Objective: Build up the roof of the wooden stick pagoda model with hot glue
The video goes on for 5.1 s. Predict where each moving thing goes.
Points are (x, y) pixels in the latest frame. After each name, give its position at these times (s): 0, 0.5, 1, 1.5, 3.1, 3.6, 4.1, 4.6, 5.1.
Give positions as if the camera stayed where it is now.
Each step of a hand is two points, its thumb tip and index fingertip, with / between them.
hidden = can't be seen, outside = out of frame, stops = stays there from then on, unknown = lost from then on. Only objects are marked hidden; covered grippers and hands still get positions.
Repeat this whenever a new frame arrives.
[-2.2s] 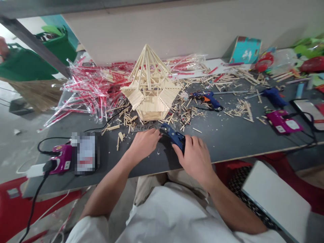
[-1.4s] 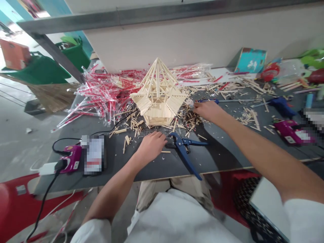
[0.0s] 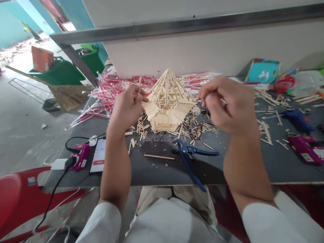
blue glue gun with orange trigger: hidden hidden hidden hidden (205, 89) (203, 85) (208, 81) (216, 76) (208, 80)
short wooden stick: (139, 88) (136, 91) (136, 91) (136, 91) (128, 86) (135, 92) (133, 86) (134, 83) (138, 85)
left hand: (141, 99)/(145, 97) (136, 99)/(138, 99) (136, 99)/(138, 100) (135, 99)/(137, 101) (131, 94)/(132, 97) (139, 101)/(137, 104) (135, 95)/(137, 96) (141, 96)/(140, 91) (143, 97)/(142, 92)
right hand: (211, 94)/(200, 101) (195, 107)/(195, 104) (191, 106)/(190, 100) (197, 105)/(195, 100) (192, 100)/(196, 103) (192, 95)/(195, 97) unknown

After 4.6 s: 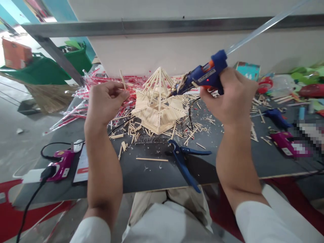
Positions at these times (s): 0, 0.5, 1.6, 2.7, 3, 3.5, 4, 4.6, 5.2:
blue glue gun with orange trigger: (207, 74) (199, 79) (198, 82) (196, 78) (199, 75) (200, 72) (201, 69) (227, 61) (223, 96)
short wooden stick: (123, 80) (127, 82) (128, 83) (130, 84) (130, 85) (131, 85) (131, 84) (140, 84) (156, 98)
left hand: (130, 95)/(129, 89) (133, 96)/(132, 91) (133, 96)/(132, 91) (136, 97)/(134, 92) (136, 98)/(134, 92) (136, 98)/(135, 93) (136, 98)/(134, 93) (144, 100)/(145, 100) (167, 110)/(164, 114)
right hand: (205, 88)/(206, 71) (204, 90)/(197, 73) (206, 93)/(197, 76) (204, 90)/(198, 68) (205, 88)/(200, 69) (203, 87)/(203, 62) (204, 83)/(203, 60) (214, 83)/(224, 76) (186, 103)/(190, 77)

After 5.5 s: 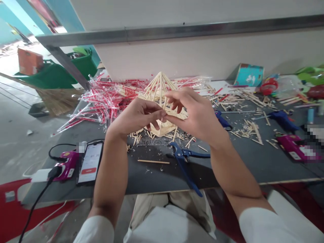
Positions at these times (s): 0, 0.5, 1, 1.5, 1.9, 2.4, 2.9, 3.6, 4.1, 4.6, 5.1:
short wooden stick: (165, 108) (163, 110) (161, 105) (182, 104) (166, 100) (171, 96) (166, 96) stops
left hand: (169, 115)/(165, 121) (168, 108)/(166, 114) (160, 103)/(160, 106) (175, 106)/(179, 105) (169, 101)/(166, 102) (157, 94)/(157, 99) (157, 94)/(153, 84) (167, 96)/(155, 83) (165, 96)/(156, 83) (164, 95)/(155, 84) (161, 93)/(159, 93)
right hand: (167, 115)/(161, 99) (163, 121)/(157, 101) (171, 110)/(169, 88) (174, 113)/(168, 106) (166, 119)/(164, 91) (170, 110)/(167, 87) (168, 108)/(162, 87) (170, 107)/(161, 86) (168, 106)/(161, 88) stops

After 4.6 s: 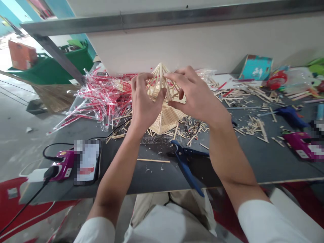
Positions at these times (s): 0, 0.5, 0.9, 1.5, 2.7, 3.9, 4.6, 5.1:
left hand: (164, 90)/(154, 77) (160, 88)/(159, 88) (160, 89)/(160, 91) (161, 94)/(162, 94) (155, 102)/(152, 87) (163, 105)/(161, 81) (165, 105)/(160, 80) (162, 105)/(159, 86)
right hand: (167, 103)/(162, 77) (168, 103)/(161, 79) (168, 103)/(160, 81) (168, 105)/(162, 80) (177, 99)/(176, 94) (158, 88)/(168, 88) (163, 69)/(167, 71) (170, 78)/(173, 76)

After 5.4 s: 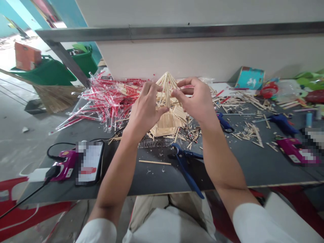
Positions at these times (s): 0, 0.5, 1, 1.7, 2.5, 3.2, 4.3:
left hand: (166, 109)/(164, 91) (166, 108)/(164, 92) (166, 109)/(164, 91) (166, 109)/(164, 92) (165, 109)/(164, 93) (167, 109)/(165, 90) (163, 108)/(166, 99)
right hand: (172, 90)/(178, 86) (166, 96)/(173, 82) (165, 95)/(173, 82) (167, 89)/(171, 83) (168, 87)/(172, 83) (173, 85)/(173, 81) (175, 95)/(175, 94)

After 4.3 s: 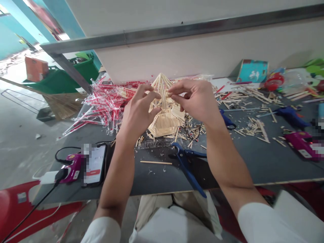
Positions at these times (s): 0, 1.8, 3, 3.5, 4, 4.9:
left hand: (159, 108)/(161, 100) (134, 109)/(134, 105) (139, 118)/(139, 109) (142, 116)/(140, 111) stops

